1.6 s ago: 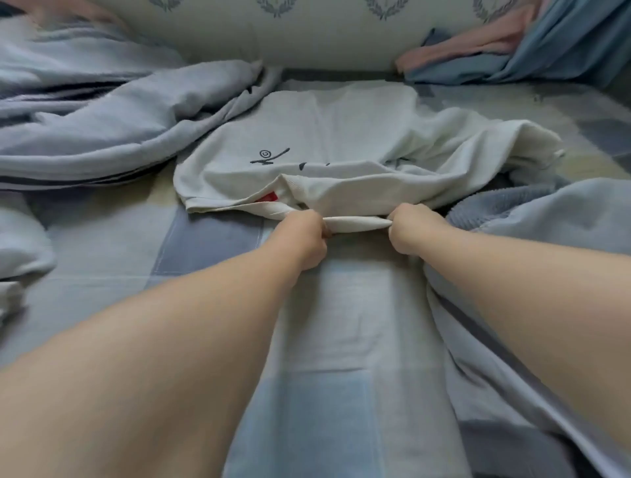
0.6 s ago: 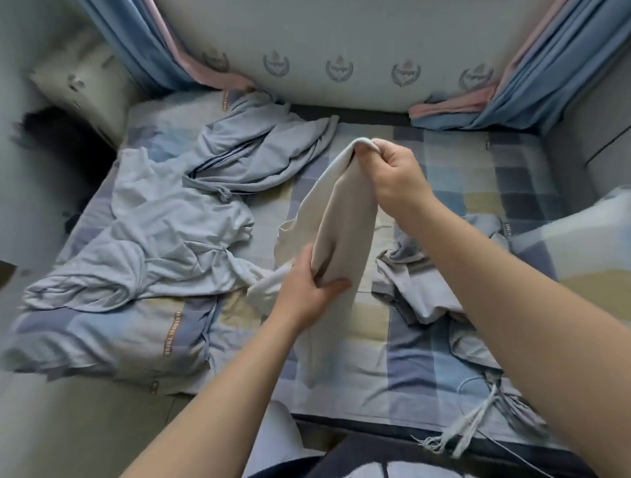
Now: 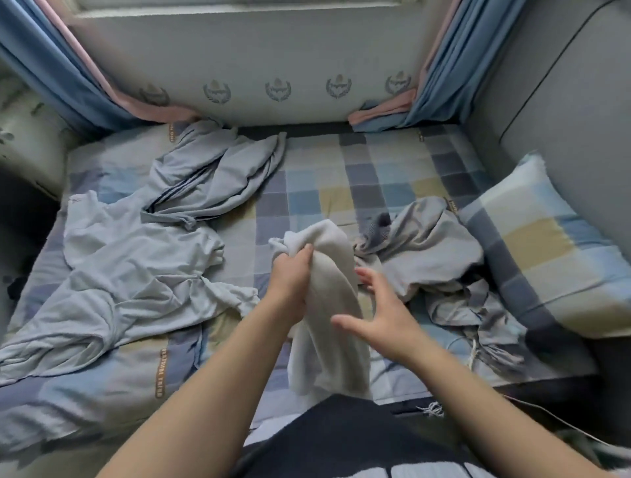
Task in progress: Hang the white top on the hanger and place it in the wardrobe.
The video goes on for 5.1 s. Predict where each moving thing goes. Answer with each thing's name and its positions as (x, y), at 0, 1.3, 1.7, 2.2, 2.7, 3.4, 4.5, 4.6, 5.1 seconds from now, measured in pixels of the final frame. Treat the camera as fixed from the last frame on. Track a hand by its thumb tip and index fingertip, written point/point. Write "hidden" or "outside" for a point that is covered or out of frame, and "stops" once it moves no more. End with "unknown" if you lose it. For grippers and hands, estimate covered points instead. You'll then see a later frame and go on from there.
white top with red neck label: (327, 306) (250, 348) (292, 304) (245, 364) (250, 329) (297, 333) (283, 303) (265, 331) (261, 320)
left hand: (309, 242)/(305, 249) (268, 263)/(269, 270) (273, 321)/(284, 303) (258, 258)/(265, 269) (242, 222)/(247, 228) (309, 272)/(304, 290) (253, 220)/(269, 235) (260, 217)/(274, 235) (263, 197)/(280, 213)
right hand: (332, 320)/(348, 272) (296, 319)/(298, 327) (350, 254)/(333, 250) (274, 319)/(312, 284) (318, 285)/(308, 298) (382, 148)/(358, 138) (342, 257)/(378, 224) (260, 314)/(291, 282) (307, 298)/(294, 312)

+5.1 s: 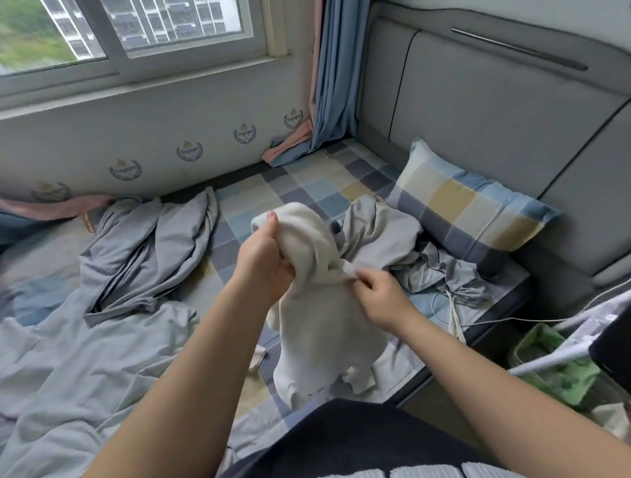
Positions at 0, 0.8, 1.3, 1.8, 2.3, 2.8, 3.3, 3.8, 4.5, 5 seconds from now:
white top with red neck label: (320, 315) (355, 313) (351, 319) (360, 312) (388, 340) outside hidden hidden hidden hidden
left hand: (281, 213)/(295, 224) (317, 259)/(327, 265) (316, 269)/(331, 268) (338, 325)/(331, 329) (363, 315)/(355, 303) (499, 403)/(477, 405) unknown
right hand: (347, 280)/(345, 294) (377, 243)/(383, 231) (358, 321)/(352, 316) (374, 247)/(371, 247) (405, 270)/(405, 270) outside unknown

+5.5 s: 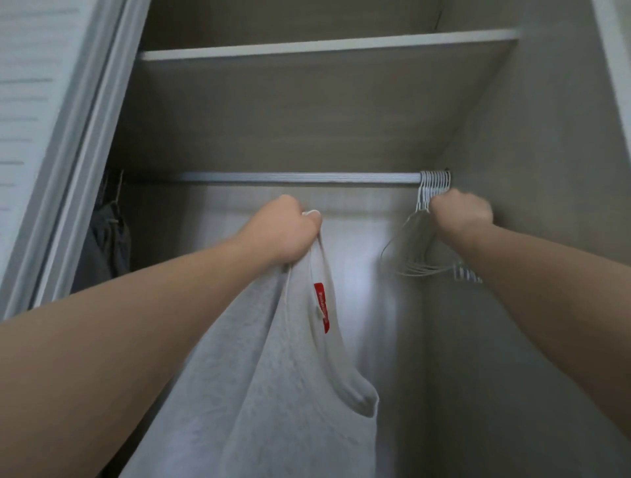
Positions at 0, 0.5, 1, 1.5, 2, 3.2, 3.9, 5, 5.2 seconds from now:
white top with red neck label: (276, 389) (267, 386) (291, 385) outside hidden hidden hidden hidden hidden
white wire hanger: (418, 241) (415, 238) (421, 204) (499, 243) hidden hidden hidden hidden hidden
left hand: (309, 212)/(296, 233) (309, 207)/(297, 229) (327, 201)/(315, 220) (369, 235)/(350, 266) unknown
right hand: (455, 210)/(447, 205) (460, 203)/(450, 200) (457, 195)/(461, 187) (577, 241)/(566, 251) unknown

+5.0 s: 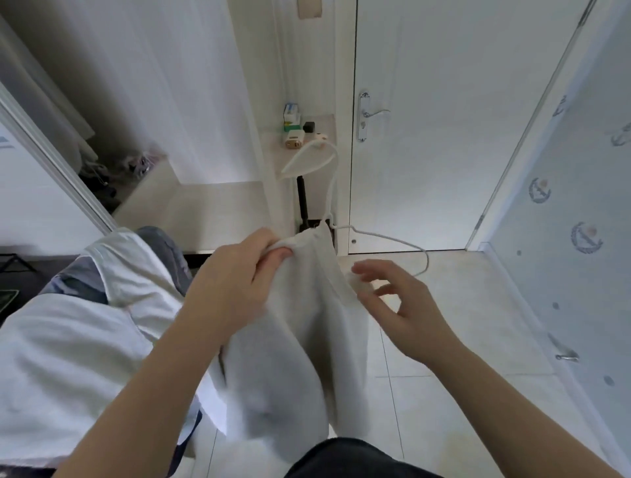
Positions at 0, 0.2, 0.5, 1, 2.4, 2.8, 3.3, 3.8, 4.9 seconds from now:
white top with red neck label: (291, 350) (294, 367) (277, 382) (267, 392) (312, 396) (329, 389) (319, 367) (305, 372) (300, 357)
white wire hanger: (330, 246) (324, 263) (303, 288) (270, 315) (348, 321) (353, 318) (352, 304) (340, 300) (286, 272)
left hand: (286, 248)/(277, 257) (278, 263)/(272, 282) (259, 286)/(252, 303) (218, 318)/(218, 330) (257, 307)/(259, 319) (228, 306)/(237, 313) (241, 314)/(238, 327) (227, 306)/(191, 323) (203, 289)/(210, 288)
right hand: (362, 291)/(353, 269) (327, 314)/(328, 313) (322, 349)/(321, 339) (370, 354)/(379, 360) (334, 298)/(328, 308) (343, 293)/(341, 317) (338, 276)/(347, 300) (341, 275)/(343, 297) (386, 297)/(403, 307)

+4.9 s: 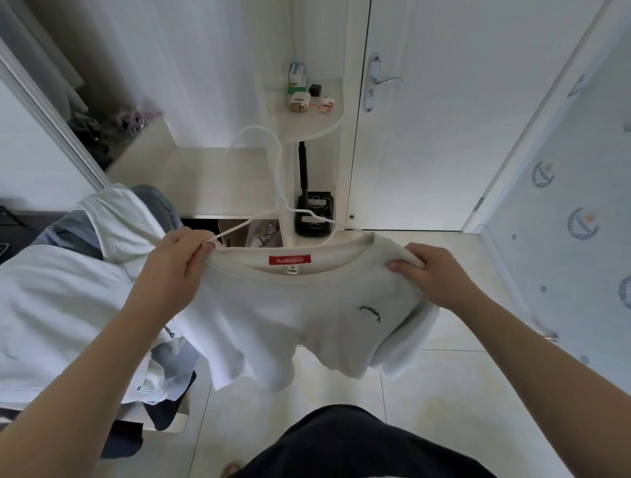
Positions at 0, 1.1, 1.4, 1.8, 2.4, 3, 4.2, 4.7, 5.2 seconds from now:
white top with red neck label: (301, 315) (324, 328) (339, 318) (335, 321) (308, 309) (275, 224) outside outside outside
white wire hanger: (291, 232) (346, 241) (361, 235) (346, 240) (290, 196) (228, 64) outside outside outside
left hand: (205, 243)/(212, 243) (248, 247)/(244, 222) (208, 246)/(218, 240) (225, 230)/(232, 226) (193, 189)/(198, 199) (175, 58)/(184, 60) outside outside outside
right hand: (389, 263)/(406, 273) (369, 222)/(371, 244) (390, 213)/(393, 237) (373, 220)/(378, 245) (389, 240)/(413, 253) (276, 79)/(269, 90) outside outside outside

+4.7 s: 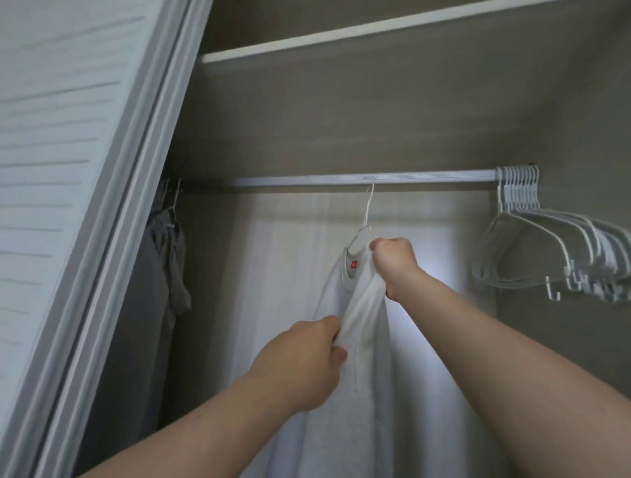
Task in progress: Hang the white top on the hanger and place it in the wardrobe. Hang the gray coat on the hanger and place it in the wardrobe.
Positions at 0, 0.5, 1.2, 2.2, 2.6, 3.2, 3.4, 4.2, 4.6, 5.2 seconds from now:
white top with red neck label: (345, 379) (334, 368) (342, 362) (244, 368) (166, 372) (145, 373) (158, 395) (158, 395) hidden hidden
white wire hanger: (363, 239) (346, 232) (349, 228) (272, 228) (207, 228) (183, 228) (191, 221) hidden hidden hidden
left hand: (342, 345)/(327, 351) (318, 331)/(306, 339) (331, 316)/(319, 319) (201, 338)/(209, 319) (162, 317)/(169, 300) (145, 308)/(150, 287) (168, 310)/(175, 277) unknown
right hand: (375, 251)/(371, 252) (357, 245)/(354, 251) (360, 237)/(363, 238) (250, 244)/(253, 250) (195, 242)/(196, 251) (176, 237)/(182, 237) (184, 229)/(196, 210) unknown

